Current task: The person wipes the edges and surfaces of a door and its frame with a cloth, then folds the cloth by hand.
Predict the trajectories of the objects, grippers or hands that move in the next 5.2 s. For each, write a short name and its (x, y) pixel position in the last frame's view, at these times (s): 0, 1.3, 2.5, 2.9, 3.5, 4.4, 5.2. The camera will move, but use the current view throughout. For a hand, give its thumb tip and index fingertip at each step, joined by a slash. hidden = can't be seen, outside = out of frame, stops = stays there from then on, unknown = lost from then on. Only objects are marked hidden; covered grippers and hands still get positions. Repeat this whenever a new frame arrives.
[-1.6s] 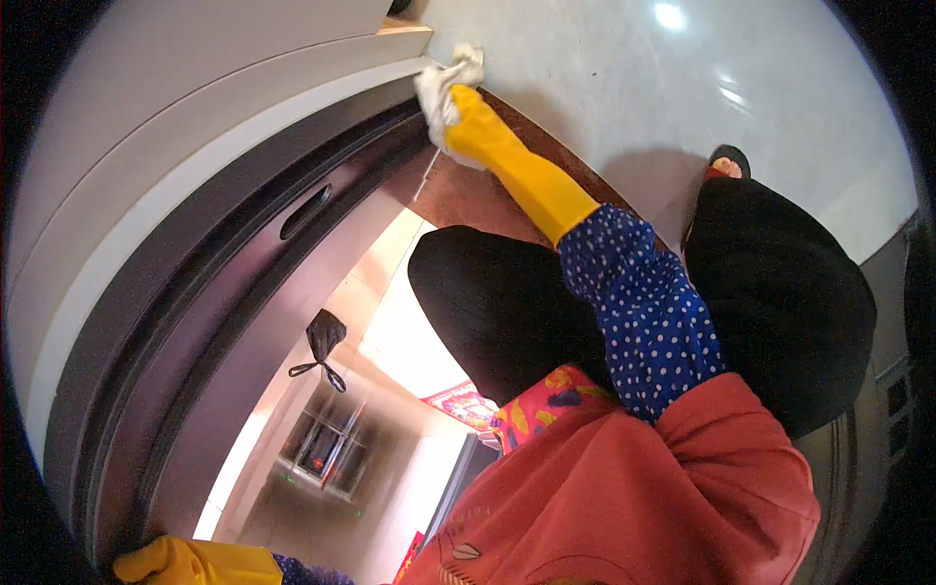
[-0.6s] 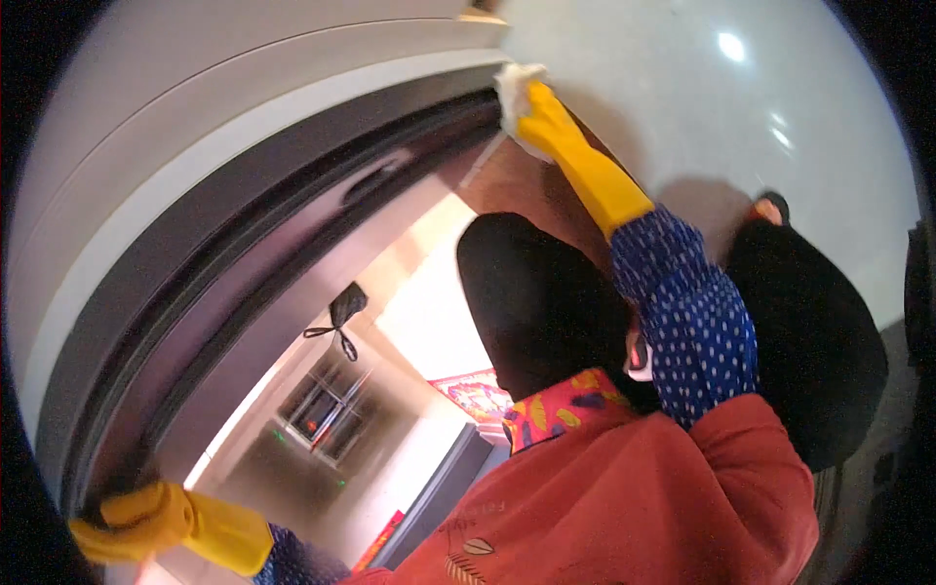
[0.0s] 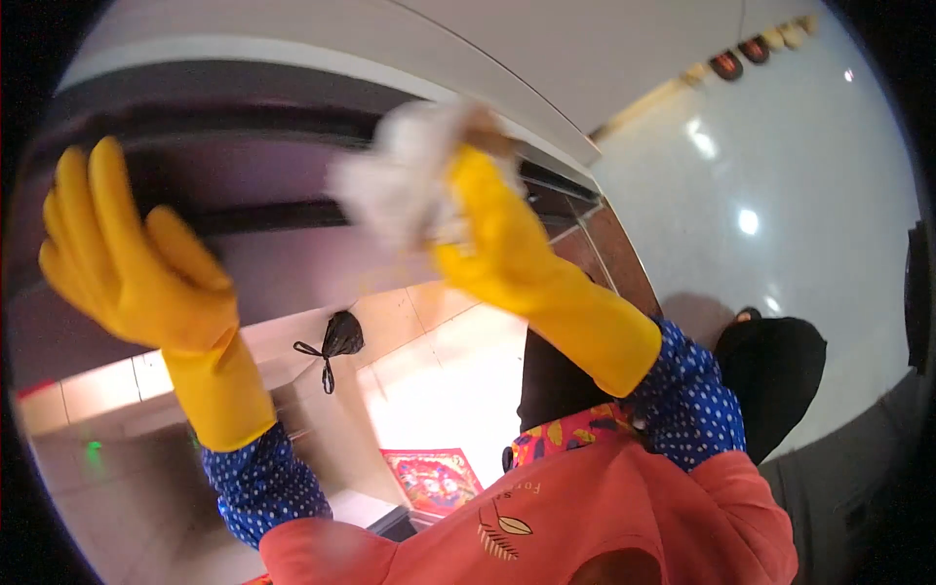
left hand: (151, 187)/(121, 132) (60, 438)/(48, 420) unknown

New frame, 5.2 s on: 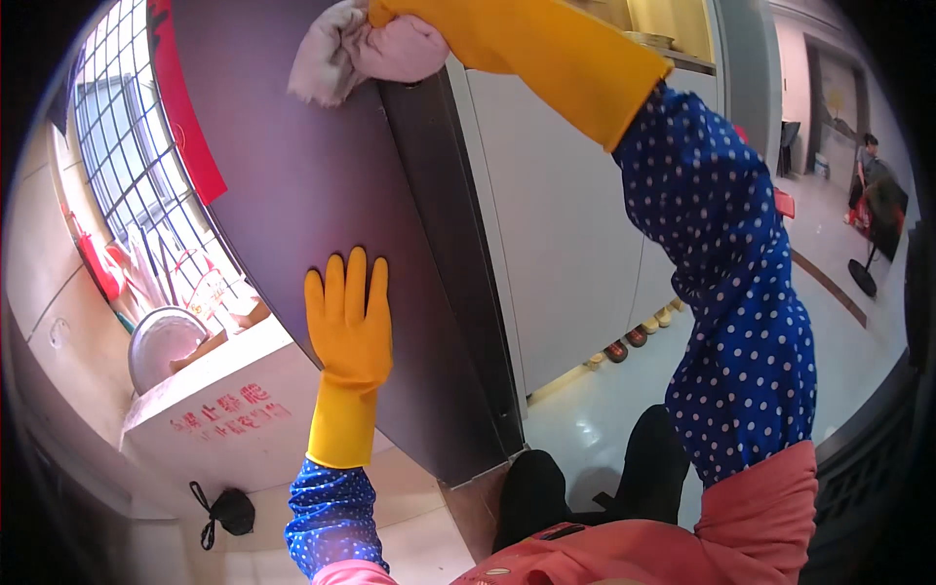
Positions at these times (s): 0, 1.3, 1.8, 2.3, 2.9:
white cleaning cloth: (360, 51) (436, 137) (611, 145) outside (587, 257)
left hand: (376, 295)/(376, 262) (401, 289)/(400, 255) (512, 234)/(507, 197) (483, 243)/(482, 207) (532, 241)/(521, 225)
right hand: outside (460, 152)/(429, 136) (598, 145)/(607, 138) outside (587, 251)/(585, 259)

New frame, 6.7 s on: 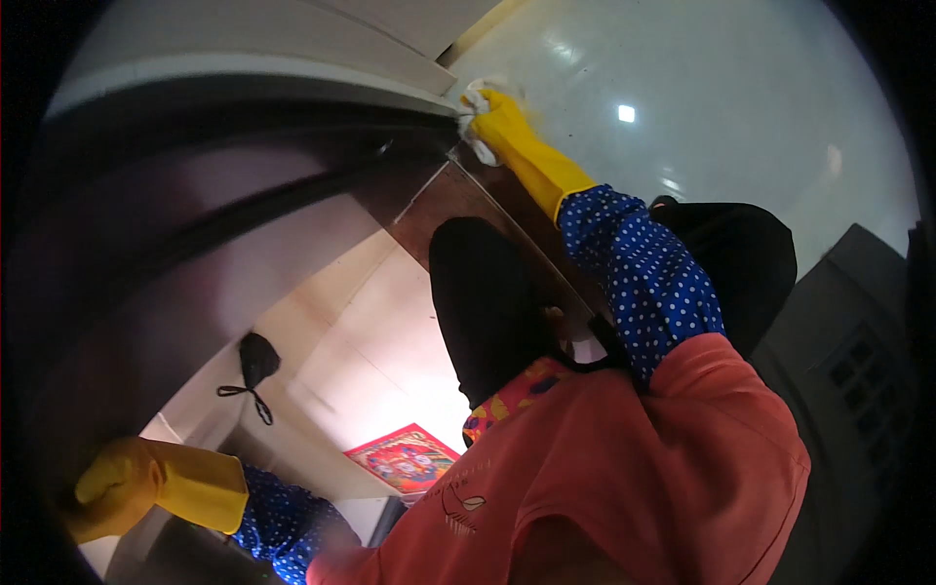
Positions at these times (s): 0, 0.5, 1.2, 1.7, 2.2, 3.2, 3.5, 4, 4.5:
white cleaning cloth: (475, 120) outside (645, 38) (675, 36) hidden outside outside (764, 92) hidden
right hand: (461, 123)/(457, 108) (686, 81)/(683, 60) (645, 80)/(638, 65) (688, 44)/(666, 34) unknown

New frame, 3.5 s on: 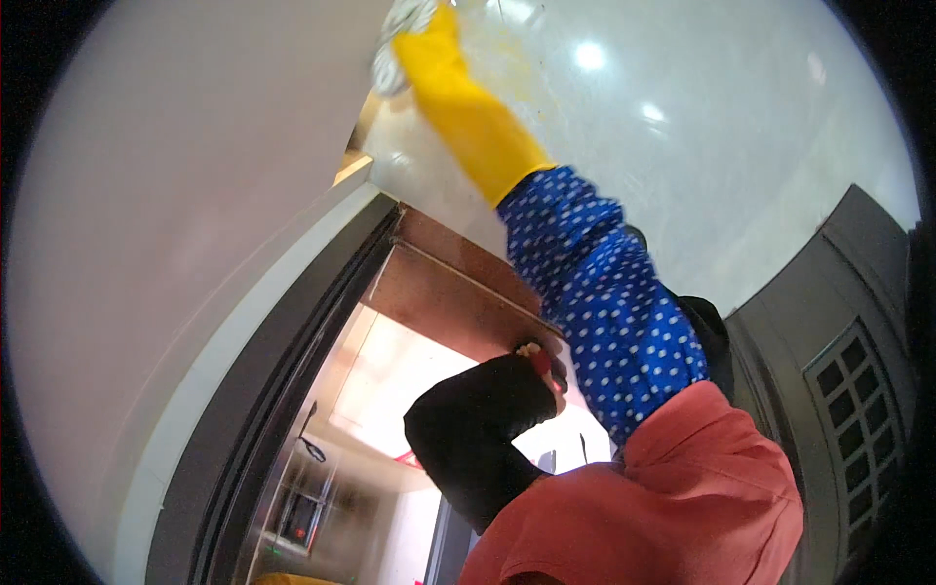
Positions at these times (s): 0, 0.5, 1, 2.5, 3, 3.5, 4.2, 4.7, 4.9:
white cleaning cloth: (398, 37) (373, 383) hidden hidden hidden hidden hidden hidden hidden
right hand: (391, 40)/(413, 11) (457, 373)/(441, 359) unknown

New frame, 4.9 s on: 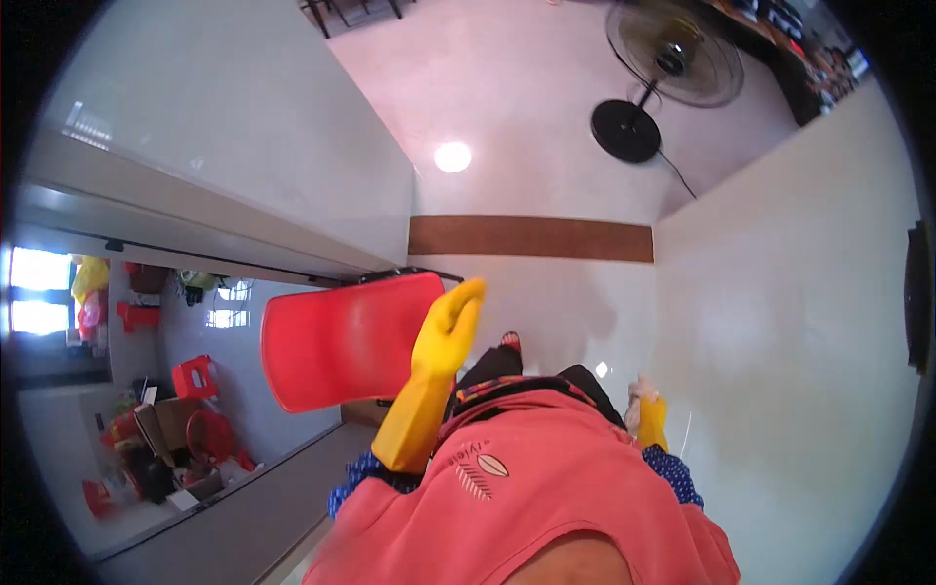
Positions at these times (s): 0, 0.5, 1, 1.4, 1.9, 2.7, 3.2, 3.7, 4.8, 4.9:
white cleaning cloth: (638, 399) (660, 253) (683, 200) (661, 243) (641, 201) (659, 175) (651, 207) (648, 195) (652, 153) (652, 152)
left hand: (473, 302)/(474, 281) (492, 171)/(501, 171) (577, 63)/(582, 70) (605, 37)/(609, 45) (574, 8)/(580, 18) (609, 14)/(615, 24) (626, 20)/(630, 30) (621, 19)/(626, 30) (586, 7)/(590, 17) (588, 6)/(592, 16)
right hand: (643, 385)/(638, 379) (659, 248)/(657, 251) (681, 200)/(677, 199) (658, 238)/(656, 242) (644, 193)/(637, 199) (663, 175)/(660, 168) (657, 202)/(654, 201) (661, 199)/(657, 196) (651, 157)/(648, 155) (650, 157)/(648, 155)

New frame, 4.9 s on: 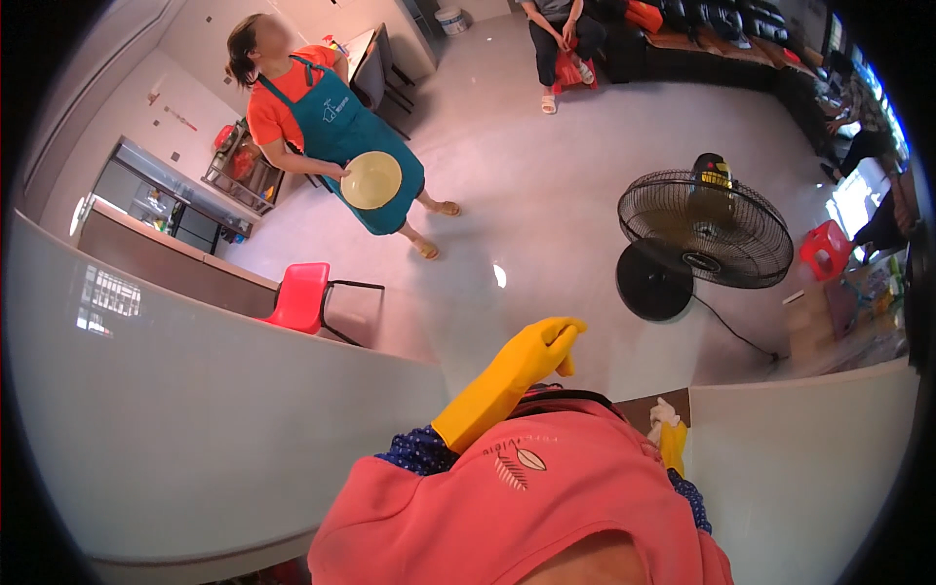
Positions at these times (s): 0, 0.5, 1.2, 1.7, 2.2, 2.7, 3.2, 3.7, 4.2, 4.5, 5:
white cleaning cloth: (663, 417) (655, 444) (654, 435) (652, 440) (658, 435) (649, 443) (653, 439) (683, 383) (726, 341) (716, 325) (706, 378)
left hand: (574, 332)/(582, 331) (590, 333)/(597, 333) (584, 330)/(592, 329) (587, 333)/(594, 331) (590, 330)/(597, 329) (586, 331)/(594, 329) (587, 331)/(595, 331) (615, 319)/(621, 318) (698, 361)/(704, 350) (685, 302)/(686, 297) (700, 330)/(697, 321)
right hand: (660, 424)/(658, 421) (645, 445)/(647, 443) (648, 434)/(649, 434) (648, 440)/(649, 440) (652, 436)/(653, 434) (647, 439)/(649, 438) (650, 439)/(652, 434) (698, 383)/(697, 373) (747, 357)/(743, 340) (731, 369)/(723, 355) (726, 425)/(715, 423)

